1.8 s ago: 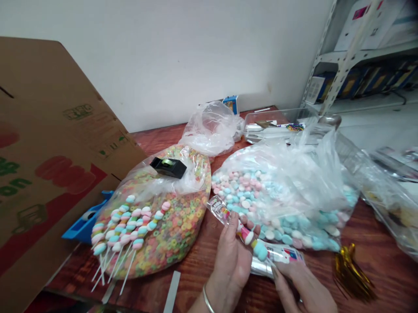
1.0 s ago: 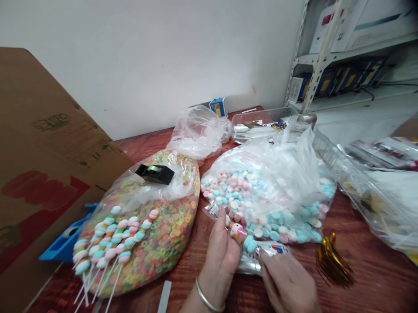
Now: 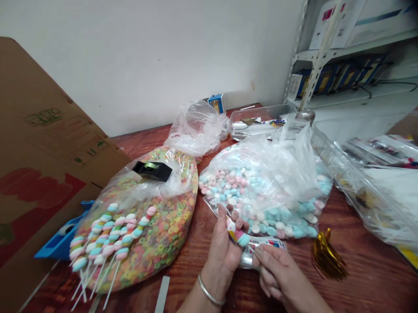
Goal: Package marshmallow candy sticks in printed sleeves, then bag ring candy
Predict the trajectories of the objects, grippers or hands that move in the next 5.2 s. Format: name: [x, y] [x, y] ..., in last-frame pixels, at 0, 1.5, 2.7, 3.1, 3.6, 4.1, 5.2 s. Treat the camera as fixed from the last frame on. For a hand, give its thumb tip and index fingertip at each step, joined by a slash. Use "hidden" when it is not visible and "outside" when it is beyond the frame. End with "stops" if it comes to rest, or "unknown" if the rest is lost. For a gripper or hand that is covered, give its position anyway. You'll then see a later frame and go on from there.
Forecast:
marshmallow candy stick: [235, 231] [248, 215] [265, 216] [269, 214] [299, 230] [287, 219] [287, 216]
clear printed sleeve: [232, 228] [246, 217] [265, 217] [269, 214] [299, 230] [287, 219] [288, 214]
gold twist tie: hidden hidden [322, 230] [331, 236] [281, 238] [280, 240] [278, 234]
left hand: [223, 204]/[231, 207] [263, 235]/[269, 230] [278, 238]/[277, 241] [261, 226]/[264, 228] [271, 240]/[278, 245] [275, 233]/[274, 235] [275, 239]/[280, 230]
right hand: [255, 246]/[255, 266] [268, 238]/[266, 249] [327, 226]/[327, 234] [345, 242]/[338, 239] [298, 262]/[287, 250] [288, 246]/[282, 245] [283, 234]/[285, 247]

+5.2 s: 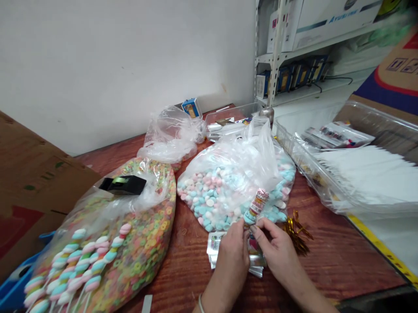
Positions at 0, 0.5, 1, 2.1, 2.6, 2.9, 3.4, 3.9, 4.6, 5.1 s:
marshmallow candy stick: [255, 209] [247, 206] [253, 216] outside hidden hidden hidden hidden hidden hidden
clear printed sleeve: [256, 207] [248, 204] [253, 216] outside hidden hidden hidden hidden hidden hidden
gold twist tie: [249, 228] [248, 230] [251, 238] hidden hidden hidden hidden hidden hidden hidden
clear printed sleeve: hidden hidden hidden hidden [191, 265] [191, 265] [191, 265] [220, 249] [203, 234] [188, 235]
left hand: [246, 233]/[251, 223] [240, 229]/[248, 232] [246, 241]/[248, 219] outside unknown
right hand: [252, 227]/[255, 239] [246, 230]/[244, 233] [254, 237]/[251, 242] unknown

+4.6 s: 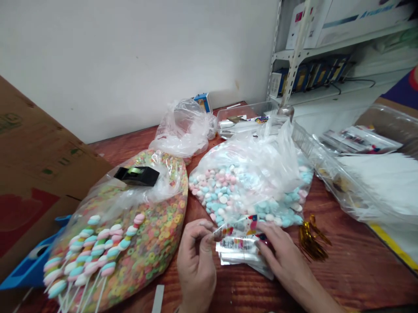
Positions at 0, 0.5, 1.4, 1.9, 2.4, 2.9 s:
clear printed sleeve: [236, 229] [225, 229] [209, 240] [209, 245] [206, 252] [201, 253]
left hand: [210, 236]/[213, 239] [216, 239]/[231, 227] [208, 225]/[211, 232] [207, 226]/[211, 231] [214, 231]/[216, 229] [219, 231]/[219, 238]
right hand: [262, 242]/[256, 226] [245, 225]/[243, 227] [245, 246]/[237, 231] [244, 240]/[240, 229] [236, 243]/[232, 249] [234, 245]/[234, 255]

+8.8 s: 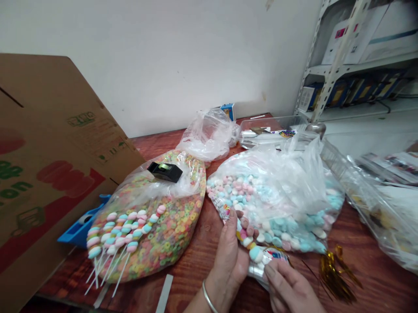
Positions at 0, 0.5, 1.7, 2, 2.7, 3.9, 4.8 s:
clear printed sleeve: [234, 223] [241, 228] [239, 229] [251, 231] [250, 228] [253, 218] [242, 218]
marshmallow candy stick: [247, 241] [248, 238] [246, 235] [253, 233] [250, 228] [253, 218] [241, 217]
gold twist tie: hidden hidden hidden hidden hidden [304, 260] [292, 251]
left hand: [234, 211]/[239, 214] [239, 212]/[246, 219] [230, 206]/[236, 215] [251, 217]/[258, 224] [248, 218]/[257, 224] [266, 234]/[270, 232] [255, 234]/[252, 232]

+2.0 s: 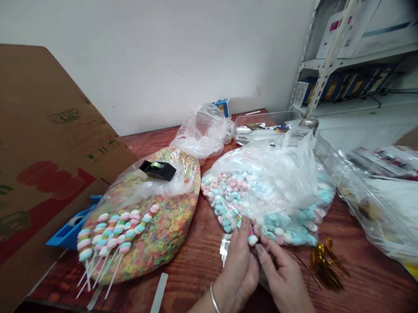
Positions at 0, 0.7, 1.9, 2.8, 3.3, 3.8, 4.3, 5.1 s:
clear printed sleeve: [244, 228] [243, 225] [246, 215] [235, 215] [236, 217] [233, 215] [235, 215] [280, 233]
marshmallow candy stick: [246, 230] [243, 225] [246, 215] [234, 214] [236, 216] [233, 214] [235, 215] [280, 233]
gold twist tie: hidden hidden [295, 255] [284, 246] [286, 244] [289, 247] [289, 249] [270, 241]
left hand: [243, 215]/[251, 221] [241, 215]/[250, 221] [259, 231]/[262, 228] [248, 231]/[245, 229] [242, 232]/[242, 228] [239, 230]/[240, 231] [241, 230]/[241, 233] [261, 243]/[264, 244]
right hand: [257, 252]/[257, 260] [260, 251]/[256, 259] [262, 238]/[255, 241] [289, 255]/[286, 256] [293, 250]/[290, 255] [297, 250]/[296, 259] [298, 254]/[296, 264] [272, 244]/[270, 256]

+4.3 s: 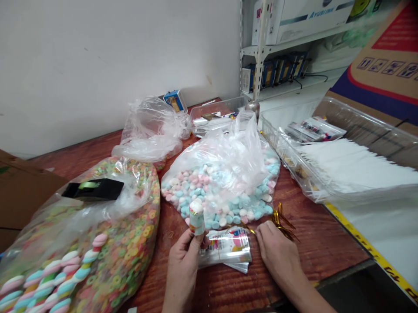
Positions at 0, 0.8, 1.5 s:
clear printed sleeve: [197, 218] [240, 220] [240, 217]
marshmallow candy stick: [197, 217] [240, 220] [240, 217]
gold twist tie: [251, 230] [227, 236] [228, 233]
left hand: [203, 232]/[206, 234] [225, 237]/[228, 236] [224, 238]/[226, 225]
right hand: [260, 230]/[260, 240] [233, 235]/[234, 246] [232, 238]/[232, 246]

